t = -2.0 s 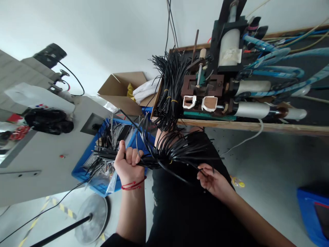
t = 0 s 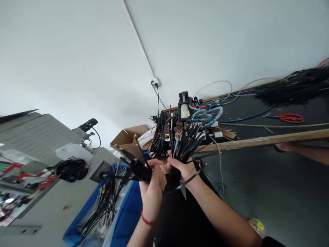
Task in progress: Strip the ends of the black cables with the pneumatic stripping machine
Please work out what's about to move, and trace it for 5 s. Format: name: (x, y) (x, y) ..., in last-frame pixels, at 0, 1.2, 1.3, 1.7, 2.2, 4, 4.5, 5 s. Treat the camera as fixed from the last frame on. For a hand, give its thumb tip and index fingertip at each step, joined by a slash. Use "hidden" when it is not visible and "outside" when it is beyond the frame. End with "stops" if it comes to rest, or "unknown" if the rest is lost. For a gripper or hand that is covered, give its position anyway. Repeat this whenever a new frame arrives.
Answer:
bundle of black cables: (169, 177) (159, 169) (160, 169) (161, 173) (160, 175) (157, 162) hidden hidden
left hand: (159, 162)/(161, 166) (149, 165)/(152, 168) (149, 167)/(152, 170) (153, 172)/(156, 174) (152, 173)/(155, 177) (161, 158)/(166, 160) unknown
right hand: (167, 158)/(167, 153) (165, 156)/(163, 154) (165, 157)/(163, 154) (165, 160)/(162, 160) (161, 163)/(156, 159) (162, 148)/(163, 142) (158, 148)/(156, 149) (162, 147)/(159, 150)

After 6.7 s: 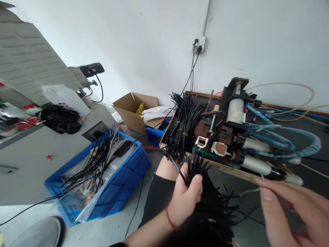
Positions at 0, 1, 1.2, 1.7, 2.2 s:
bundle of black cables: (195, 177) (170, 163) (176, 160) (177, 145) (181, 144)
single black cable: hidden (194, 163) (194, 163) (212, 152) (206, 153)
left hand: (199, 174)/(198, 167) (181, 157)/(179, 164) (192, 157)/(185, 163) (189, 140)/(185, 143) (194, 142)/(190, 148)

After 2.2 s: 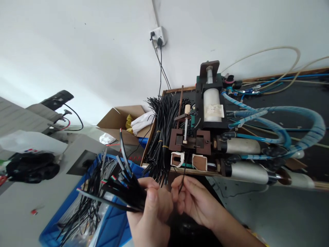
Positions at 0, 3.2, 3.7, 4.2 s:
right hand: (183, 178)/(175, 187) (194, 199)/(192, 197) (185, 211)/(178, 201) (156, 243)/(150, 217)

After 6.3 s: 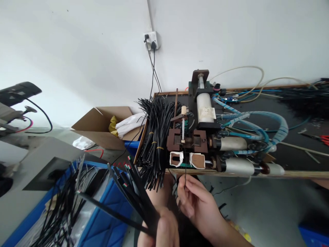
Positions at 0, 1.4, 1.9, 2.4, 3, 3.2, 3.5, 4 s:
single black cable: (185, 177) (182, 172) (181, 172) (185, 173) (175, 220) (175, 216) (177, 212) (177, 213)
right hand: (185, 180)/(181, 186) (181, 175)/(181, 182) (180, 175)/(179, 182) (183, 177)/(178, 187) (177, 230)/outside (180, 232)/outside (182, 230)/outside (181, 228)/outside

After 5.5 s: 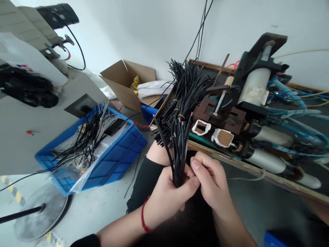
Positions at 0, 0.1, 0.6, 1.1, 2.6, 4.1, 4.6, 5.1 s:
bundle of black cables: (179, 161) (178, 161) (180, 166) (182, 167) (181, 167) (151, 145) (143, 144) (146, 145)
single black cable: hidden hidden (196, 175) (199, 174) (202, 176) (204, 154) (206, 142) (203, 142)
left hand: (202, 178)/(193, 187) (202, 178)/(196, 181) (202, 179)/(189, 197) (204, 182)/(189, 197) (201, 188)/(190, 203) (175, 154)/(172, 146) (161, 153)/(165, 156) (163, 157)/(167, 161)
right hand: (191, 159)/(200, 177) (199, 159)/(201, 176) (199, 164)/(192, 174) (201, 162)/(196, 176) (211, 164)/(198, 181) (207, 166)/(195, 181) (208, 147)/(203, 161) (205, 145)/(201, 159)

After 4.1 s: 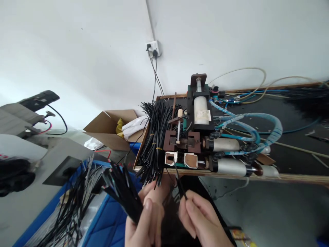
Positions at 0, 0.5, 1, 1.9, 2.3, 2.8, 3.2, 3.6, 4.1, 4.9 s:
bundle of black cables: (129, 199) (121, 200) (126, 199) (129, 199) (130, 199) (130, 198) (130, 197) (130, 196) (130, 197) (133, 196)
single black cable: (181, 185) (180, 172) (179, 172) (180, 171) (183, 173) (180, 171) (178, 171) (178, 170) (179, 171) (181, 171)
left hand: (151, 199)/(153, 188) (143, 202)/(148, 202) (146, 205)/(153, 207) (149, 205)/(153, 209) (150, 206)/(153, 210) (150, 203)/(155, 208) stops
right hand: (184, 199)/(181, 221) (182, 176)/(183, 193) (181, 175)/(181, 191) (183, 176)/(180, 191) (184, 178)/(182, 194) (181, 176)/(179, 191) (180, 175)/(178, 189) (179, 175)/(178, 188) (178, 175)/(178, 189) (182, 177)/(179, 191)

